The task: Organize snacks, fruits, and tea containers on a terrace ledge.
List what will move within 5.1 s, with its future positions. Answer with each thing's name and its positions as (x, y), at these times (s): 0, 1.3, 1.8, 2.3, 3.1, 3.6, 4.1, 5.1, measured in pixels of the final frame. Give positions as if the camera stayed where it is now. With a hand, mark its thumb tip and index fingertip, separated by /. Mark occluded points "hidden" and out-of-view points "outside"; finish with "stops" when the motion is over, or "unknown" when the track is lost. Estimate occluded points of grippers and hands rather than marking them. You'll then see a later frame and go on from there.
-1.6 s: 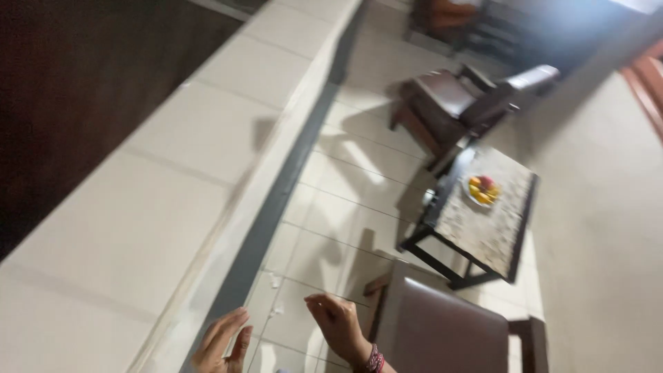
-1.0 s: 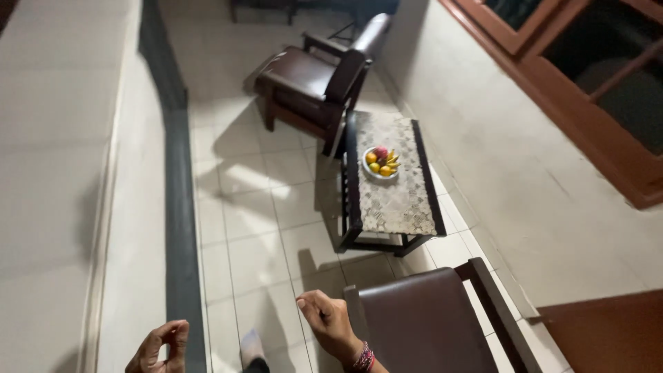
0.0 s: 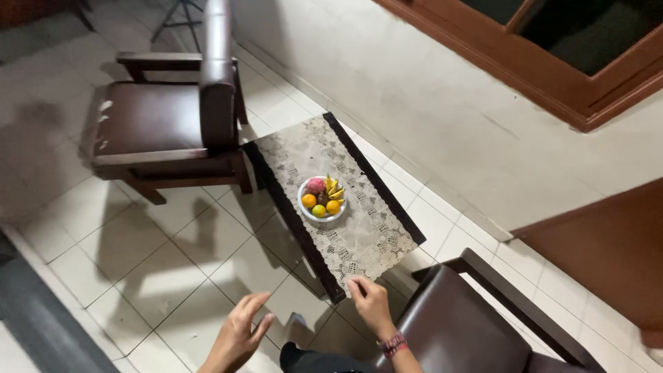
white plate of fruit: (322, 199) (322, 199) (323, 218) (346, 185) (384, 279) outside outside outside
left hand: (273, 315)/(269, 292) (308, 187)/(308, 190) (318, 190)/(315, 194) (333, 155)/(336, 156) (364, 231)/(388, 232) outside outside outside
right hand: (348, 282)/(348, 281) (344, 228)/(344, 229) (341, 224)/(349, 223) (361, 194)/(372, 197) (382, 329)/(405, 339) outside outside outside

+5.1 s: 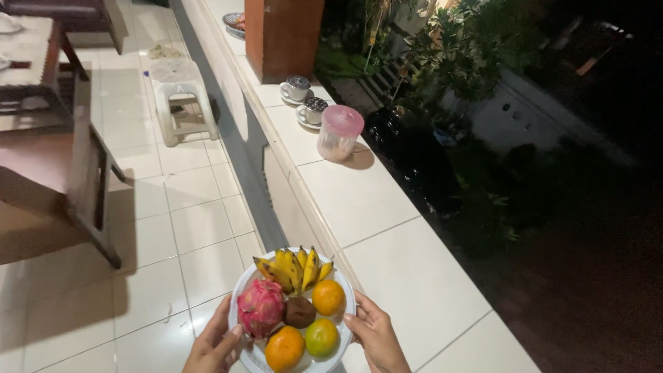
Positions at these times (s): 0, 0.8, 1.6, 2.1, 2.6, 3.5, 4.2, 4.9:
white plate of fruit: (293, 313) (328, 182) (345, 157) (332, 153) (332, 153) hidden hidden hidden
left hand: (240, 329)/(235, 299) (307, 171)/(314, 181) (321, 174)/(330, 165) (306, 177)/(310, 164) (167, 233)/(166, 223) (23, 137)/(22, 131) (46, 75)/(48, 72) outside
right hand: (345, 316)/(346, 291) (352, 230)/(360, 223) (359, 215)/(370, 211) (361, 234)/(373, 233) unknown

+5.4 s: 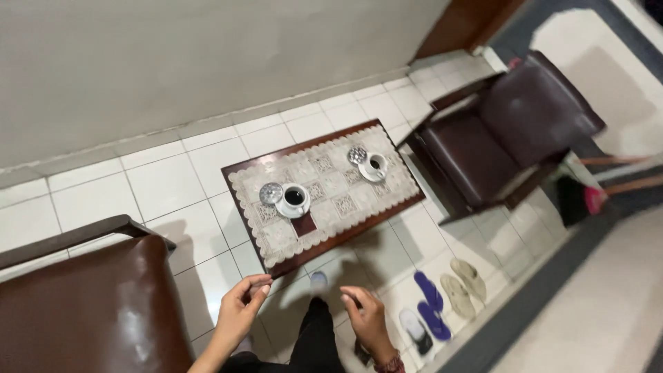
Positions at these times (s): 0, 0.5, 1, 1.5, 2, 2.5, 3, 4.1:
white cup with saucer: (293, 200) (293, 200) (293, 200) (280, 206) (279, 205) (281, 210) (282, 205) (225, 352)
round metal cup lid: (270, 194) (270, 194) (270, 194) (260, 187) (282, 203) (284, 222) (284, 216) (226, 327)
left hand: (268, 288)/(270, 279) (282, 252)/(280, 247) (268, 234)/(270, 236) (253, 218)/(263, 224) (251, 221)/(261, 226) (265, 221)/(259, 219) (275, 225)/(270, 217) outside
right hand: (347, 297)/(344, 288) (315, 207)/(312, 206) (271, 198)/(268, 195) (263, 189)/(263, 188) (285, 206)/(284, 202) (299, 212)/(295, 207) (300, 207)/(297, 200) (246, 288)/(228, 282)

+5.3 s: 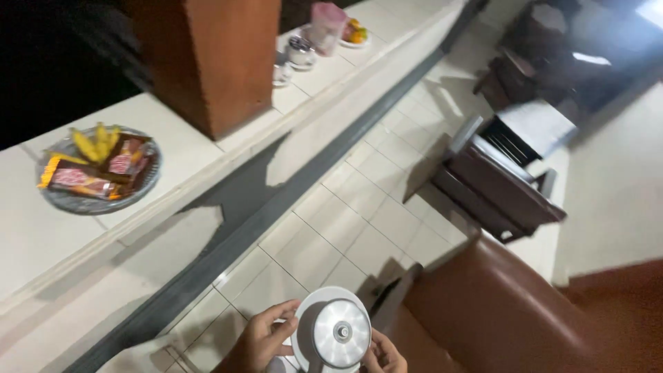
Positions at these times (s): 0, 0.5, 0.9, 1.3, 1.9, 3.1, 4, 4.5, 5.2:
white cup with saucer: (331, 334) (185, 268) (79, 265) (59, 255) (59, 250) (51, 215) hidden hidden hidden
round metal cup lid: (342, 332) (192, 263) (81, 256) (54, 247) (53, 241) (45, 201) hidden hidden hidden
left hand: (294, 319)/(300, 306) (148, 284)/(158, 272) (52, 295)/(48, 277) (30, 288)/(28, 271) (33, 285)/(30, 267) (216, 284)/(220, 274) outside outside outside
right hand: (365, 343)/(367, 330) (230, 260)/(222, 249) (121, 248)/(113, 237) (104, 249)/(102, 236) (102, 247)/(103, 232) (234, 280)/(228, 281) outside outside outside

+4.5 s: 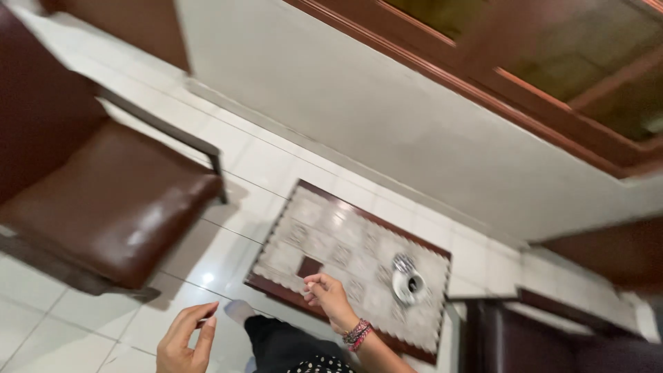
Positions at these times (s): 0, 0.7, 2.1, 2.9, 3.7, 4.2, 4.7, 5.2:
white cup with saucer: (410, 285) (410, 285) (410, 277) (407, 272) (425, 333) outside (428, 78) outside
round metal cup lid: (403, 263) (403, 263) (408, 247) (411, 271) (437, 335) outside (422, 73) outside
left hand: (215, 319)/(217, 305) (368, 322)/(371, 311) (401, 273)/(399, 263) (397, 263)/(390, 260) (416, 346)/(401, 337) outside (440, 117)/(412, 118) outside
right hand: (313, 283)/(308, 281) (422, 323)/(416, 320) (416, 245)/(415, 243) (428, 270)/(429, 266) (432, 305)/(425, 294) outside (405, 39)/(384, 46) (161, 338)/(133, 346)

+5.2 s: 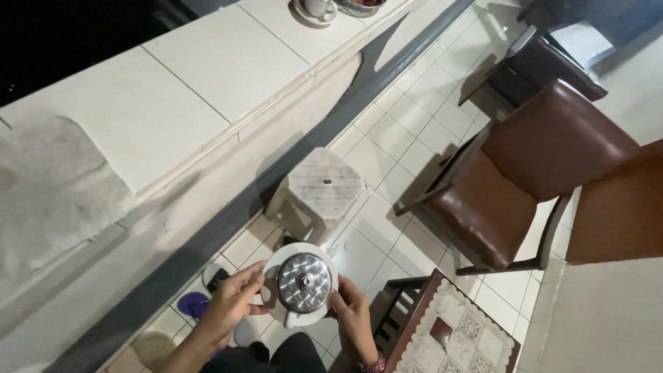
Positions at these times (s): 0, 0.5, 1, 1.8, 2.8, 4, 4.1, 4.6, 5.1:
white cup with saucer: (299, 285) (279, 153) (291, 37) (288, 9) outside outside outside outside hidden
round metal cup lid: (305, 282) (282, 157) (292, 37) (292, 1) outside outside outside hidden hidden
off-white cloth: (54, 192) (54, 192) hidden hidden hidden (37, 67) (34, 81) (255, 291) outside
left hand: (260, 278)/(266, 265) (244, 167)/(246, 165) (258, 56)/(256, 60) (263, 28)/(262, 34) (251, 27)/(242, 12) (49, 125)/(50, 105) (45, 144)/(52, 130) (227, 282)/(240, 267) outside
right hand: (332, 292)/(329, 276) (304, 181)/(301, 175) (304, 64)/(302, 61) (298, 37)/(298, 33) (307, 50)/(310, 46) (123, 119)/(114, 112) (127, 138)/(119, 131) (291, 298)/(287, 289) outside

